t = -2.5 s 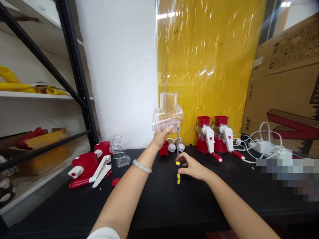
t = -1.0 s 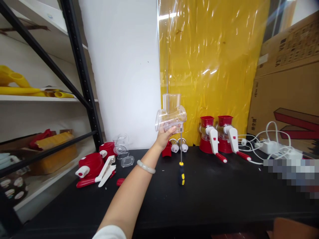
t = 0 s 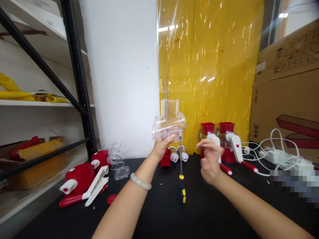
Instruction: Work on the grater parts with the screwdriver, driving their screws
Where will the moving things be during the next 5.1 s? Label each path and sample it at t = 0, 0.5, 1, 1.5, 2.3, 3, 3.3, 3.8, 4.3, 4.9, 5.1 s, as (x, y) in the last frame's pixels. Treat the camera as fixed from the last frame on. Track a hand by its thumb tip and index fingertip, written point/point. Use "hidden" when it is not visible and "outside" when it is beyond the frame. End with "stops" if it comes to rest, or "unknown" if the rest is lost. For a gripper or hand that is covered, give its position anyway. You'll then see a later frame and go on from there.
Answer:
right hand: (195, 157)/(195, 145) (183, 198)/(178, 188) (183, 199)/(178, 175) (183, 193)/(175, 173) (181, 193)/(175, 173) (182, 193)/(174, 170) (183, 200)/(175, 166) (183, 198)/(173, 171) (183, 202)/(175, 175) (184, 200)/(172, 175) (184, 209)/(174, 176)

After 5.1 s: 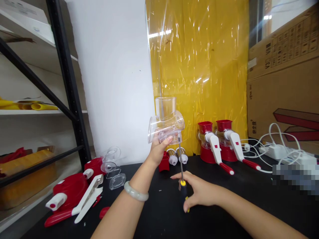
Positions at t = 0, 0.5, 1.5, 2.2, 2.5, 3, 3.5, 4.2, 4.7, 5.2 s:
right hand: (184, 218)/(172, 180) (186, 211)/(172, 180) (186, 212)/(172, 180) (185, 209)/(171, 177) (184, 208)/(171, 173) (182, 211)/(172, 176) (183, 211)/(171, 173) (183, 213)/(172, 174) (186, 218)/(173, 180) (183, 208)/(174, 188)

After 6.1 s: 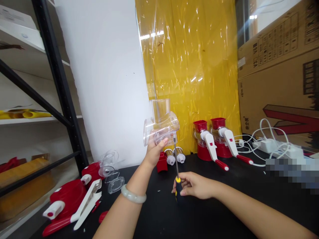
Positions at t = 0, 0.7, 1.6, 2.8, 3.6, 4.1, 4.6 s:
clear plastic grater housing: (161, 125) (162, 125) (163, 125) (162, 125) (162, 125) (141, 130) (157, 154)
black and yellow screwdriver: (178, 180) (178, 180) (181, 180) (183, 180) (184, 182) (182, 173) (191, 155)
left hand: (167, 139)/(163, 132) (168, 139)/(163, 133) (169, 140)/(164, 133) (168, 140)/(163, 133) (168, 140)/(164, 133) (152, 138)/(148, 134) (167, 165)/(161, 157)
right hand: (177, 200)/(175, 190) (178, 193)/(171, 171) (178, 200)/(172, 163) (189, 209)/(173, 172) (188, 209)/(172, 174) (180, 184)/(180, 180) (184, 161)/(183, 156)

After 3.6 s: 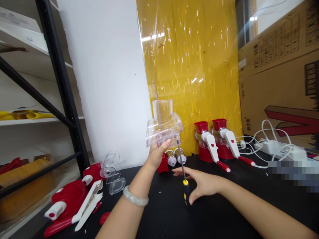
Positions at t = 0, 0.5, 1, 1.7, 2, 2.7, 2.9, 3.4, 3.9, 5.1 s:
clear plastic grater housing: (164, 126) (143, 131) (159, 155) (141, 151) (141, 130) (140, 136) (146, 124) (148, 127) (151, 128) (155, 128)
black and yellow screwdriver: (185, 183) (183, 174) (193, 156) (189, 154) (179, 173) (173, 183) (175, 178) stops
left hand: (170, 141)/(165, 134) (154, 138)/(149, 135) (168, 166)/(162, 158) (149, 158)/(146, 154) (150, 137)/(148, 133) (144, 143)/(145, 141) (148, 133)/(148, 133) (153, 135)/(148, 136) (156, 136)/(151, 136) (161, 138)/(154, 135)
right hand: (190, 210)/(173, 175) (182, 185)/(182, 181) (186, 161)/(185, 157) (181, 158)/(182, 158) (173, 176)/(177, 178) (169, 189)/(172, 191) (170, 185)/(173, 187) (170, 183)/(174, 185) (171, 183)/(174, 185) (173, 181)/(174, 187)

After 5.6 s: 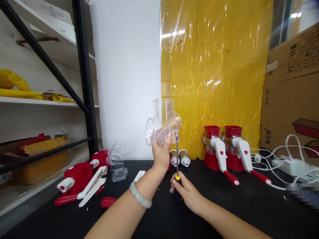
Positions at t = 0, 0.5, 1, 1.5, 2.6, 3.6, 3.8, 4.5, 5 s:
left hand: (168, 135)/(162, 130) (169, 134)/(163, 131) (170, 135)/(163, 131) (171, 134)/(163, 130) (177, 136)/(163, 132) stops
right hand: (172, 180)/(172, 184) (172, 180)/(174, 171) (178, 175)/(177, 168) (176, 178)/(176, 169) (176, 173)/(179, 178) (173, 186)/(178, 183) (173, 184)/(177, 183) (174, 183)/(179, 185) (174, 182)/(180, 184)

